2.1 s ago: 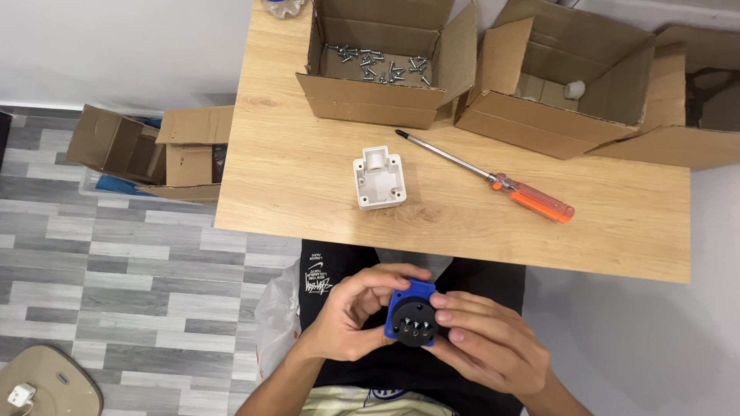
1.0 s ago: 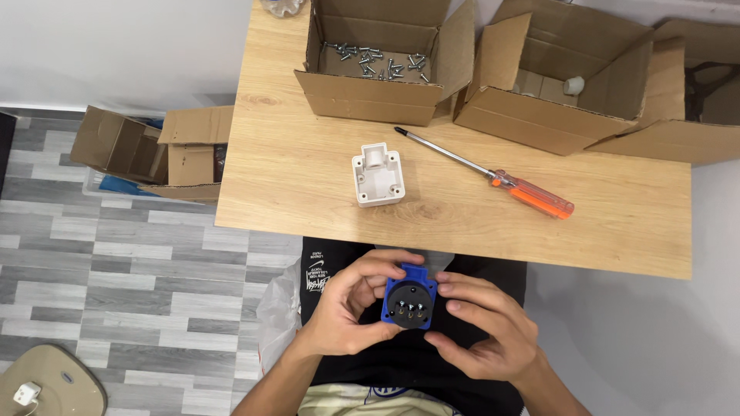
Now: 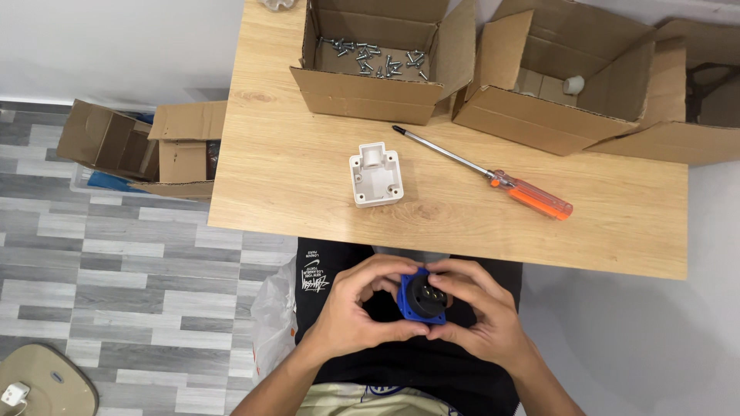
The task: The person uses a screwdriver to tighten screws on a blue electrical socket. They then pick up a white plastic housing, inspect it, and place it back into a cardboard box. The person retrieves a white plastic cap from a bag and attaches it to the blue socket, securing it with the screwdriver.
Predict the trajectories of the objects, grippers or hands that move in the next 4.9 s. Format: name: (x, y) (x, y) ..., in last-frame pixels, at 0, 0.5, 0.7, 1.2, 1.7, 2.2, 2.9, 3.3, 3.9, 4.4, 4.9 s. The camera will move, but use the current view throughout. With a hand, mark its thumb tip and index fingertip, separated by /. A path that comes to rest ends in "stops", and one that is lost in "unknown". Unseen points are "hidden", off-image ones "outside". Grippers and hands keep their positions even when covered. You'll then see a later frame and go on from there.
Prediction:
blue and black socket with flip lid: (423, 297) (442, 300) (440, 307) (434, 305) (429, 308) (418, 304) hidden hidden hidden hidden hidden
left hand: (421, 332)/(416, 271) (437, 349)/(429, 272) (433, 356)/(431, 271) (428, 341)/(429, 263) (426, 335)/(434, 269) (419, 335)/(424, 273) outside (400, 223)/(395, 122) unknown
right hand: (431, 332)/(431, 279) (469, 280)/(464, 271) (465, 280)/(455, 280) (457, 271)/(454, 288) (445, 293)/(445, 289) (463, 323)/(463, 269) (543, 210)/(556, 195) (543, 203)/(556, 191) unknown

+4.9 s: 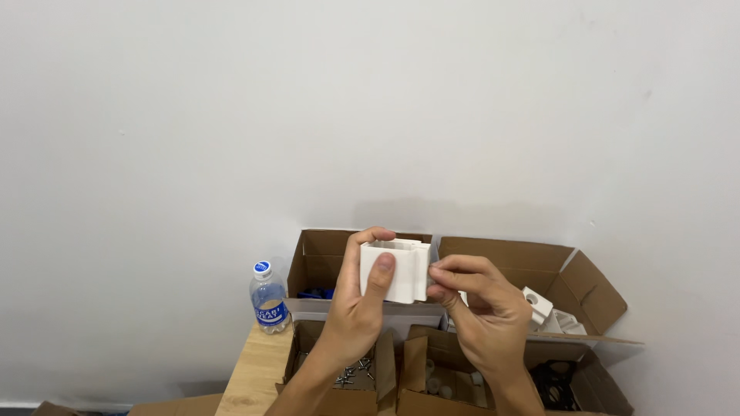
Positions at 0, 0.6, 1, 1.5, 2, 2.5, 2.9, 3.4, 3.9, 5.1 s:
white plastic housing: (394, 270) (394, 268) (394, 269) (389, 268) (380, 273) (383, 288) (382, 290) (373, 290) (434, 302) (430, 311)
small white threaded cap: (447, 269) (433, 276) (435, 277) (446, 280) (460, 289) (476, 290) (471, 301) (464, 310) hidden hidden
left hand: (387, 258)/(394, 238) (388, 259)/(391, 236) (389, 261)/(392, 236) (385, 261)/(387, 236) (375, 268)/(377, 238) (376, 284)/(379, 251) (378, 289)/(379, 253) (376, 299)/(368, 252) (448, 343)/(402, 306) (445, 354)/(416, 270)
right hand: (427, 287)/(433, 275) (444, 292)/(444, 270) (443, 292)/(447, 261) (442, 292)/(451, 266) (449, 301)/(462, 282) (471, 304)/(469, 292) (461, 313)/(471, 306) (465, 326)/(472, 322) (462, 365)/(456, 276) (460, 353)/(460, 298)

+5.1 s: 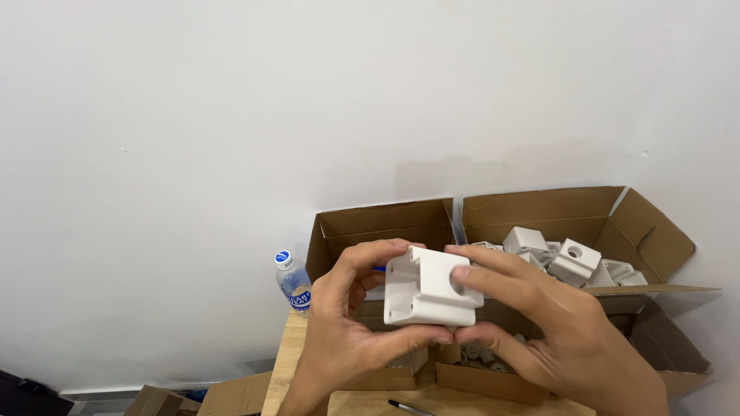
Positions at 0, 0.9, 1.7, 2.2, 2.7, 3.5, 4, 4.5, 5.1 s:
white plastic housing: (431, 289) (413, 297) (409, 296) (411, 299) (429, 290) (420, 264) (428, 259) (420, 265) (422, 270)
left hand: (446, 338)/(404, 249) (413, 312)/(400, 246) (400, 302)/(402, 244) (433, 325)/(416, 255) (444, 362)/(420, 240) (439, 296)/(399, 240) (414, 295)/(412, 275) (397, 301)/(397, 271) (415, 302)/(400, 243)
right hand: (470, 332)/(460, 273) (429, 346)/(433, 289) (418, 346)/(434, 288) (431, 344)/(440, 297) (450, 330)/(454, 283) (453, 292)/(454, 250) (438, 309)/(470, 246) (436, 305)/(462, 276) (438, 305)/(455, 261)

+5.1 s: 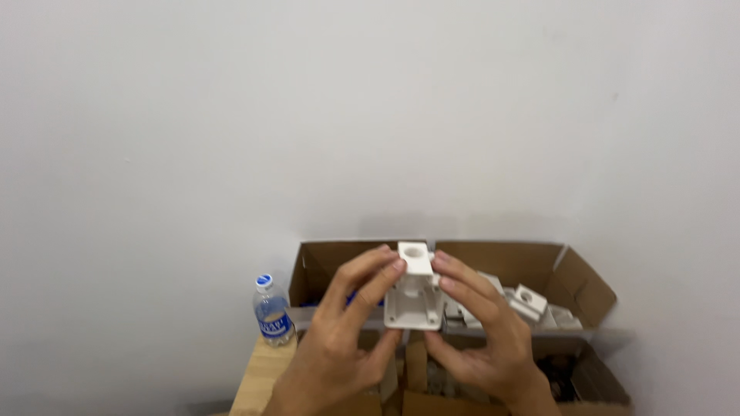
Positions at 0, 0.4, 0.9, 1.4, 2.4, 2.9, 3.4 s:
white plastic housing: (414, 288) (456, 248) (511, 248) (535, 269) hidden hidden hidden
left hand: (405, 316)/(402, 261) (411, 306)/(403, 253) (412, 307)/(404, 262) (415, 311)/(409, 270) (510, 397)/(455, 276) (266, 370)/(206, 320) outside
right hand: (423, 322)/(442, 281) (467, 279)/(486, 233) (511, 264)/(527, 238) (536, 287)/(551, 262) outside/(342, 370) outside outside

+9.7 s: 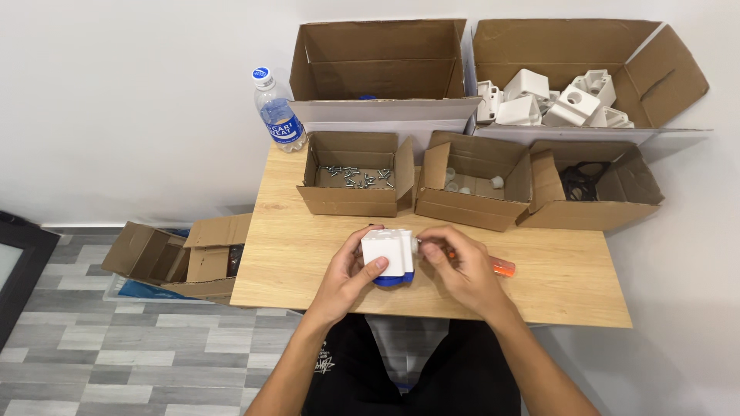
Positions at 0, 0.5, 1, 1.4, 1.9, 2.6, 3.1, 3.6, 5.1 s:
assembled white housing with blue socket: (388, 257) (389, 257) (392, 258) (386, 258) (383, 258) (391, 259) (394, 244) (396, 239) (425, 214)
small white threaded cap: (415, 246) (415, 246) (418, 249) (414, 252) (428, 264) (549, 238) (525, 200) hidden hidden
left hand: (385, 258)/(381, 225) (384, 262)/(380, 229) (390, 266)/(381, 229) (381, 262)/(376, 229) (374, 256)/(376, 230) (395, 265)/(375, 229) (392, 246)/(376, 215) (395, 237)/(381, 217) (407, 239)/(413, 175)
right hand: (425, 246)/(417, 236) (420, 259)/(420, 225) (419, 251)/(418, 231) (410, 259)/(413, 243) (424, 269)/(422, 264) (539, 247)/(558, 226) (519, 207)/(527, 186) (492, 185)/(494, 169) (433, 240)/(442, 190)

